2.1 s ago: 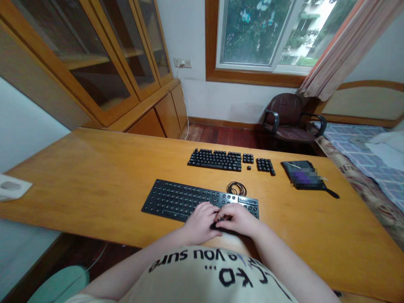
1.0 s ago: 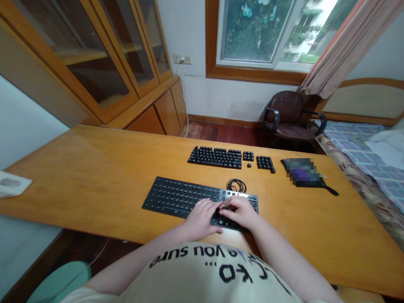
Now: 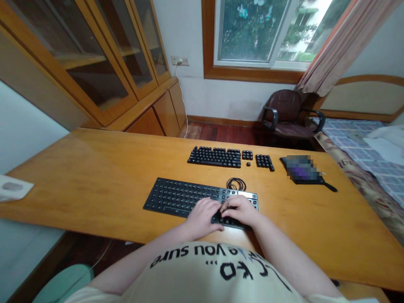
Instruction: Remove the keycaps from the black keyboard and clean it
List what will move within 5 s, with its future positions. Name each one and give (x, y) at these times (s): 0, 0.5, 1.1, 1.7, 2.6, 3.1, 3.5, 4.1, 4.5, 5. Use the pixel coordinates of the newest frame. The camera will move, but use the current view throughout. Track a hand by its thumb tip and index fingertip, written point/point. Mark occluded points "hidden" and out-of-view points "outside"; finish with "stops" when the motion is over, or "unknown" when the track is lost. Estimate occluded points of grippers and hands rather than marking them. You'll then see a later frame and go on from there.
wire keycap puller: (226, 208) (233, 194) (228, 205) (229, 198) (249, 168) (248, 168) (248, 167) (248, 168) (253, 179) (229, 201)
small black keycap: hidden (221, 206) (218, 210) (217, 207) (246, 167) stops
left hand: (224, 233)/(224, 207) (222, 223)/(221, 202) (216, 212)/(219, 209) (214, 209)/(214, 209) (214, 211)/(216, 211) (214, 209)/(216, 213) (214, 209)/(216, 214) (214, 209)/(216, 215) (224, 225)/(224, 201) (221, 229)/(223, 203)
right hand: (221, 216)/(221, 217) (228, 198)/(230, 196) (220, 214)/(220, 209) (223, 202)/(221, 205) (248, 169)/(247, 166) (246, 168)/(246, 167) (248, 167)/(246, 165) (246, 167)/(245, 165) (254, 176)/(245, 178) (226, 201)/(226, 208)

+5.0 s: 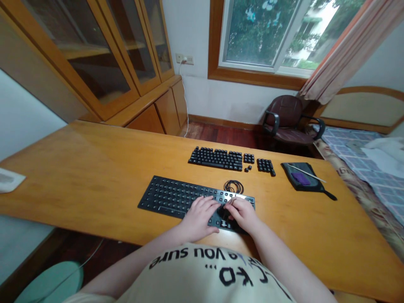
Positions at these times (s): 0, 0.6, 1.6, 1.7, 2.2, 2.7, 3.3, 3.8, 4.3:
wire keycap puller: (229, 205) (226, 221) (233, 204) (234, 204) (231, 210) (233, 202) (233, 204) (231, 214) (248, 191)
small black keycap: (223, 224) hidden (225, 212) (225, 212) (221, 215) (223, 208) (223, 207) (218, 211) (241, 185)
left hand: (220, 233)/(222, 206) (225, 229)/(226, 218) (225, 226)/(226, 220) (225, 225)/(226, 218) (223, 221)/(225, 218) (220, 219)/(221, 206) (218, 216)/(223, 214) (220, 217)/(215, 213) (219, 215)/(219, 215)
right hand: (227, 204)/(226, 212) (218, 231)/(220, 228) (224, 206)/(225, 216) (224, 207)/(224, 216) (219, 215)/(219, 217) (224, 202)/(224, 212) (224, 202)/(222, 207) (223, 217)/(217, 215) (242, 190)/(239, 186)

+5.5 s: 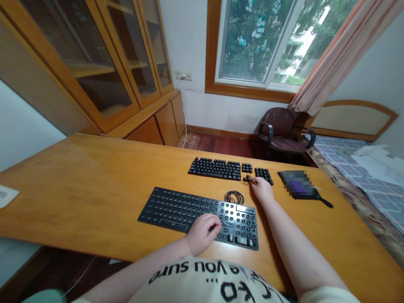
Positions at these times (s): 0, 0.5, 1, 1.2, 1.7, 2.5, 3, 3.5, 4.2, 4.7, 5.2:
wire keycap puller: (252, 181) (250, 182) (254, 186) (245, 215) (233, 223) (239, 239) (236, 227) (255, 224) (243, 220) (241, 225) (244, 224)
small black keycap: (230, 238) (230, 238) (230, 238) (230, 238) hidden hidden hidden (231, 233) (228, 223) stops
left hand: (220, 226)/(221, 230) (220, 226)/(221, 231) (225, 235)/(226, 230) (227, 241)/(229, 230) (227, 240)/(227, 229) (228, 245)/(233, 225) (229, 244)/(232, 223) (230, 244)/(233, 224) (228, 227)/(229, 222) stops
right hand: (251, 181)/(250, 180) (249, 182)/(245, 180) (253, 182)/(246, 181) (243, 207)/(241, 215) (226, 228)/(227, 232) (230, 247)/(227, 243) (228, 235)/(228, 238) (241, 228)/(238, 230) (230, 225)/(230, 222) (229, 231)/(226, 225) (233, 226)/(230, 227)

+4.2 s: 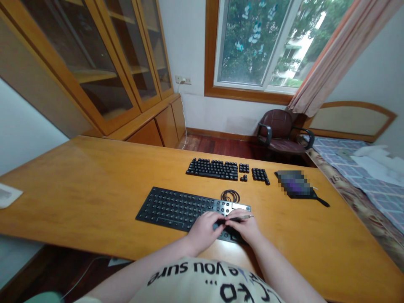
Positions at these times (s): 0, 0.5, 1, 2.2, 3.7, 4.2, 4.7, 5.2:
black keyboard: (194, 213) (194, 213) (194, 213) (194, 213) (191, 203) stops
wire keycap puller: (239, 219) (237, 224) (240, 222) (230, 225) (253, 183) (242, 207) (231, 211) (231, 216)
small black keycap: (223, 221) (221, 222) (221, 221) (221, 217) (249, 180) stops
left hand: (224, 226)/(225, 221) (220, 224)/(225, 219) (222, 226)/(226, 218) (220, 221)/(219, 215) (223, 226)/(223, 200) (229, 234)/(232, 211) (229, 231)/(230, 211) (229, 230)/(231, 217)
right hand: (226, 223)/(226, 220) (225, 229)/(222, 223) (228, 224)/(226, 225) (224, 223)/(218, 214) (251, 182)/(248, 180) (239, 202)/(239, 208) (222, 215)/(226, 217) (225, 220)/(224, 222)

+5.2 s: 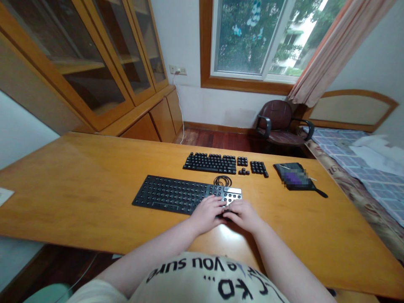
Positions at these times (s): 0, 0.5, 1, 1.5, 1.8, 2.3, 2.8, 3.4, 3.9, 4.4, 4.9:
wire keycap puller: (229, 210) (241, 197) (244, 190) (245, 189) (235, 199) (230, 203) (230, 207) (227, 208) (259, 181) stops
wide black keycap: (226, 219) (226, 219) (226, 219) (228, 233) (222, 202) (222, 202) (220, 204) (222, 201) (256, 178) stops
left hand: (227, 222)/(230, 210) (225, 215)/(229, 211) (226, 235)/(231, 225) (227, 236)/(229, 231) (217, 204)/(220, 194) (219, 205)/(221, 200) (223, 212)/(223, 194) (221, 207)/(223, 193) (218, 204)/(222, 196) stops
right hand: (223, 214)/(221, 215) (236, 199)/(232, 206) (240, 191)/(237, 197) (240, 191)/(237, 195) (232, 201)/(228, 196) (226, 204)/(223, 200) (225, 208)/(221, 203) (228, 205)/(221, 201) (259, 180)/(257, 178) (258, 183)/(256, 175) (258, 182)/(256, 174)

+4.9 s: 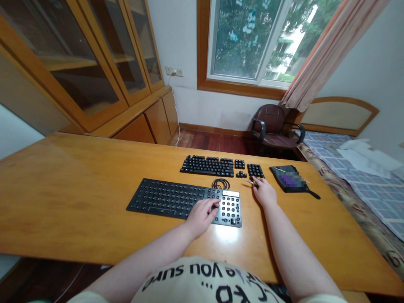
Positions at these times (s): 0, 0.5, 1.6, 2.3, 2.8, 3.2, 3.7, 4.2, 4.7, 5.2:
wire keycap puller: (254, 183) (254, 184) (239, 215) (244, 211) (246, 205) (243, 209) (243, 206) (237, 217) (264, 187) (261, 183)
small black keycap: (234, 221) (234, 221) hidden (231, 219) (230, 213) (227, 213) (228, 210) (227, 213) (259, 187) (258, 179)
left hand: (217, 210)/(221, 203) (217, 211)/(221, 203) (237, 231)/(236, 216) (236, 231)/(235, 213) (234, 222)/(233, 209) (230, 216)/(232, 211) (226, 209)/(228, 208) (231, 215)/(227, 213) (226, 210)/(229, 211) (227, 211)/(229, 215)
right hand: (255, 185)/(253, 177) (254, 184)/(254, 177) (236, 219)/(235, 222) (243, 214)/(240, 215) (239, 208)/(239, 208) (236, 213)/(235, 212) (238, 211)/(237, 210) (231, 216)/(227, 212) (260, 191)/(258, 185) (261, 184)/(259, 181)

